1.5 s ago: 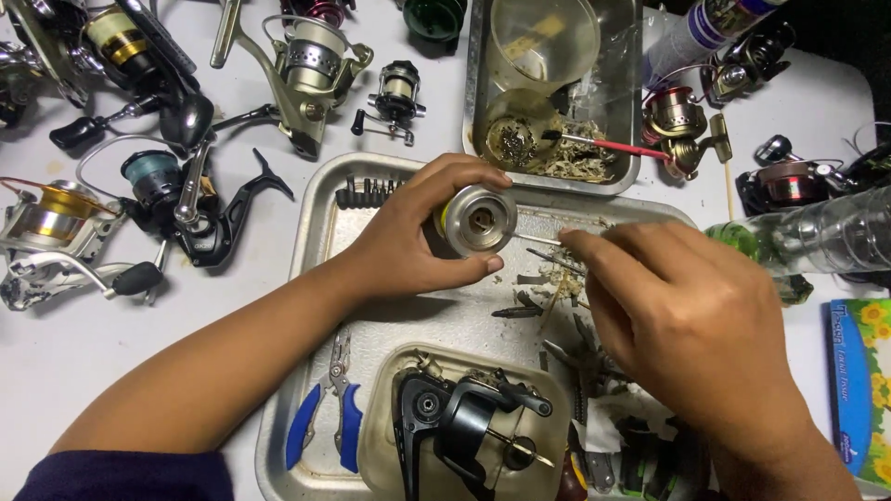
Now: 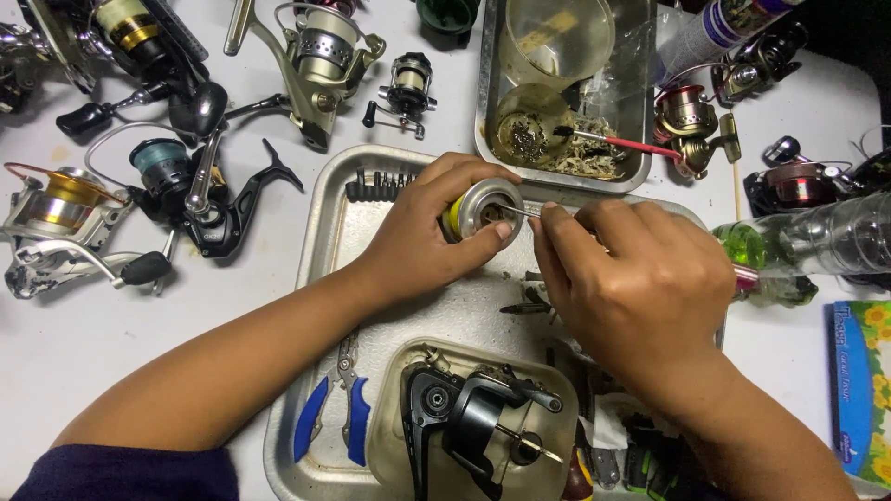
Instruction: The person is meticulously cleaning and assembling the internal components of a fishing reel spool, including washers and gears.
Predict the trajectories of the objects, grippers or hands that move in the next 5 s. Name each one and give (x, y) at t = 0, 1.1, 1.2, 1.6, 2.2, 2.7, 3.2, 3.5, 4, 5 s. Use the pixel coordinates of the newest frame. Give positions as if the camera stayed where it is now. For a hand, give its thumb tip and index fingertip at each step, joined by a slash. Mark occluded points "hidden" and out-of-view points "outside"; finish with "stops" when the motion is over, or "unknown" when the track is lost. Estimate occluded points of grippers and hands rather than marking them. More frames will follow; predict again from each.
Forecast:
silver spool with yellow line: (484, 213) (466, 214) (467, 214) (470, 216) (469, 223) (472, 228) (472, 228) (478, 235) (501, 248) (509, 232)
screwdriver with maroon handle: (741, 277) (674, 304) (692, 284) (705, 289) (702, 302) (690, 333) (694, 325) (733, 279) (551, 246) hidden
left hand: (510, 229)/(514, 185) (481, 215)/(496, 184) (484, 216)/(495, 181) (484, 219)/(502, 186) (492, 229)/(504, 193) (497, 235)/(506, 197) (498, 233)/(507, 198) (505, 245)/(519, 207) (518, 258)/(535, 228) (523, 264)/(515, 213)
right hand: (541, 201)/(560, 230) (525, 216)/(531, 244) (522, 202)/(536, 239) (539, 206)/(544, 242) (533, 212)/(546, 250) (534, 223)/(551, 267) (537, 229)/(542, 244) (533, 218)/(571, 269) (539, 250)/(559, 244) (540, 261)/(555, 283)

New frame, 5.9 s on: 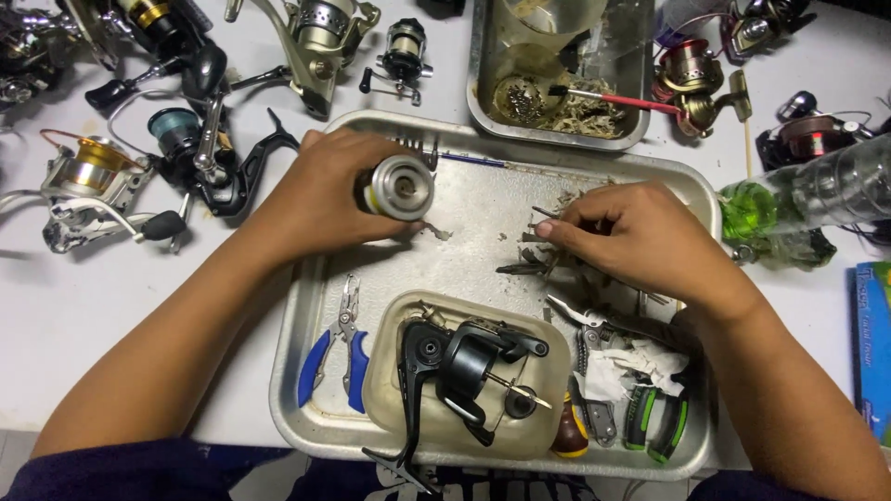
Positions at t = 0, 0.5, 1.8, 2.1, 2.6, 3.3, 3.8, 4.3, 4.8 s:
screwdriver with maroon handle: (546, 213) (554, 215) (507, 255) (559, 285) stops
thin wire retaining clip: (532, 227) (531, 233) (517, 159) (544, 143) (556, 153) (555, 171) (560, 176) (563, 174) (561, 160)
dirty tissue scrap: hidden hidden hidden hidden (586, 197) (561, 158) (565, 171) (566, 171) (571, 188)
left hand: (410, 231)/(410, 161) (447, 244)/(452, 150) (504, 168)/(513, 150) (524, 159)/(537, 120) (529, 179)/(551, 126) (547, 180)/(547, 131) (556, 195)/(566, 149) (553, 181)/(563, 146) (541, 150)/(529, 118)
right hand: (543, 228)/(558, 249) (541, 239)/(570, 263) (543, 289)/(520, 267) (635, 219)/(632, 186) (597, 204)/(600, 195) (571, 172)/(581, 168) (572, 173)/(565, 170) (577, 173)/(568, 177) (581, 193)/(573, 191)

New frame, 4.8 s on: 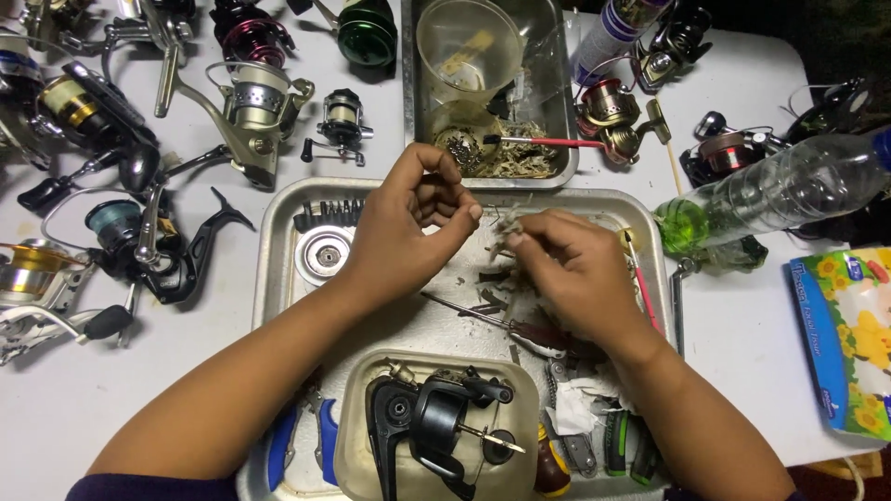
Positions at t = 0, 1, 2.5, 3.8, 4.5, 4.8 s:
thin wire retaining clip: (489, 214) (499, 235) (496, 243) (492, 224) (501, 217) hidden
dirty tissue scrap: (505, 235) (508, 236) (501, 242) (501, 229) (503, 209) (512, 213)
left hand: (468, 207)/(452, 180) (490, 235)/(497, 235) (488, 248)/(490, 248) (485, 223)/(492, 231) (496, 223)/(500, 197) (501, 235)/(507, 199)
right hand: (515, 240)/(507, 238) (507, 240)/(502, 246) (505, 240)/(504, 235) (502, 238)/(510, 226) (504, 228)/(510, 217) (524, 226)/(529, 214)

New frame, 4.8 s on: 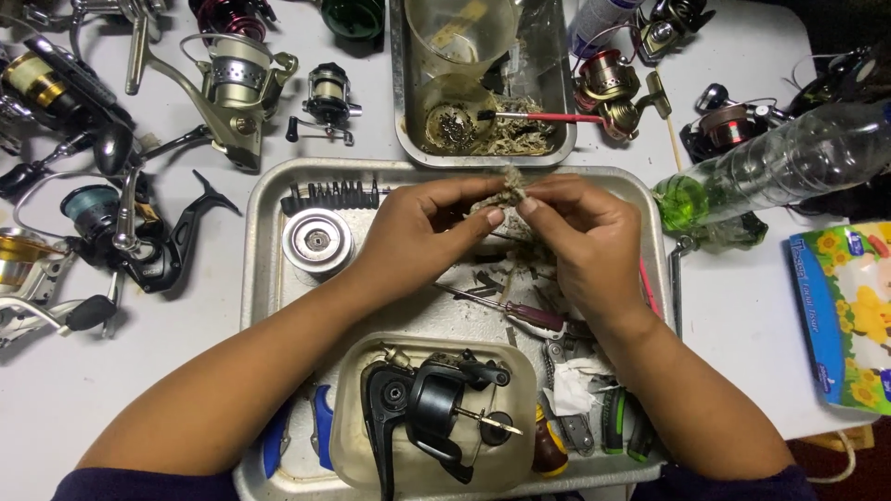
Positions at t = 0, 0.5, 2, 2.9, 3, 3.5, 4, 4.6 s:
thin wire retaining clip: hidden hidden (510, 186) (475, 199) (476, 198) (530, 174) (515, 181) (506, 185)
dirty tissue scrap: (510, 191) (580, 218) hidden hidden hidden hidden hidden hidden
dirty tissue scrap: hidden hidden hidden (552, 196) (557, 192) (559, 185) (521, 192) (520, 185)
left hand: (498, 213)/(504, 176) (500, 222)/(520, 193) (487, 187)/(512, 178) (474, 206)/(479, 196) (476, 210)/(480, 196) (521, 180)/(522, 177) (506, 178)/(515, 169) (495, 191)/(500, 148)
right hand: (522, 205)/(527, 192) (590, 216)/(592, 207) (570, 232)/(536, 201) (561, 209)/(565, 207) (571, 207)/(569, 198) (574, 171)/(573, 152) (526, 191)/(525, 170) (527, 192)/(530, 172)

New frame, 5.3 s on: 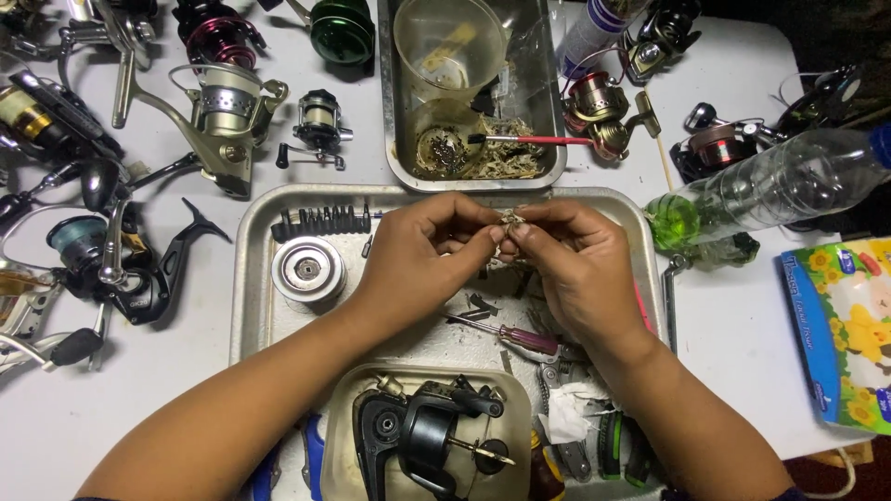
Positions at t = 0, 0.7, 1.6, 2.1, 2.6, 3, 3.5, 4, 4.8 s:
dirty tissue scrap: (511, 224) (510, 230) (511, 253) (514, 232) (504, 250) (505, 239) (502, 248) (497, 237) (502, 254)
left hand: (493, 236)/(495, 225) (503, 250)/(498, 220) (494, 251)/(513, 249) (498, 245)/(505, 210) (489, 246)/(502, 243) (493, 234)/(505, 228) (487, 246)/(495, 242) (487, 235)/(500, 219) (486, 232)/(499, 227)
right hand: (516, 230)/(520, 212) (519, 224)/(520, 213) (516, 235)/(519, 204) (531, 226)/(531, 198) (511, 243)/(511, 232) (518, 239)/(529, 208) (516, 242)/(522, 224) (511, 243)/(515, 218) (510, 247)/(518, 223)

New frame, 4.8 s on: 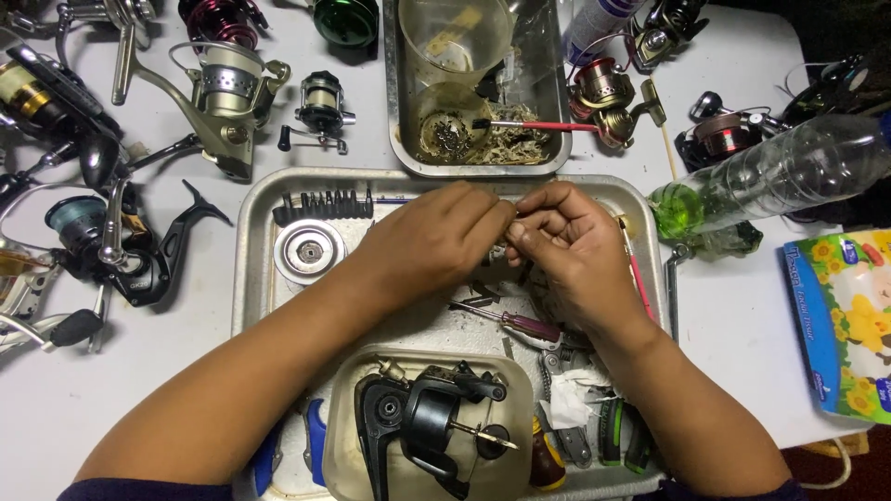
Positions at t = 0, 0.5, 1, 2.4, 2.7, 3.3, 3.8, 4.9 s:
dirty tissue scrap: (507, 238) (513, 204) (510, 211) (513, 216) (507, 218) (514, 212) (510, 228) (510, 213)
left hand: (491, 214)/(505, 209) (497, 211)/(501, 210) (495, 206)/(503, 216) (493, 208)/(505, 207) (488, 203)/(498, 204) (511, 203)/(514, 170) (503, 211)/(518, 198) (501, 214)/(517, 196)
right hand: (514, 230)/(523, 206) (527, 210)/(532, 184) (522, 210)/(523, 195) (505, 228)/(510, 204) (516, 216)/(518, 200) (531, 206)/(536, 195) (514, 220)/(521, 210) (519, 216)/(516, 218)

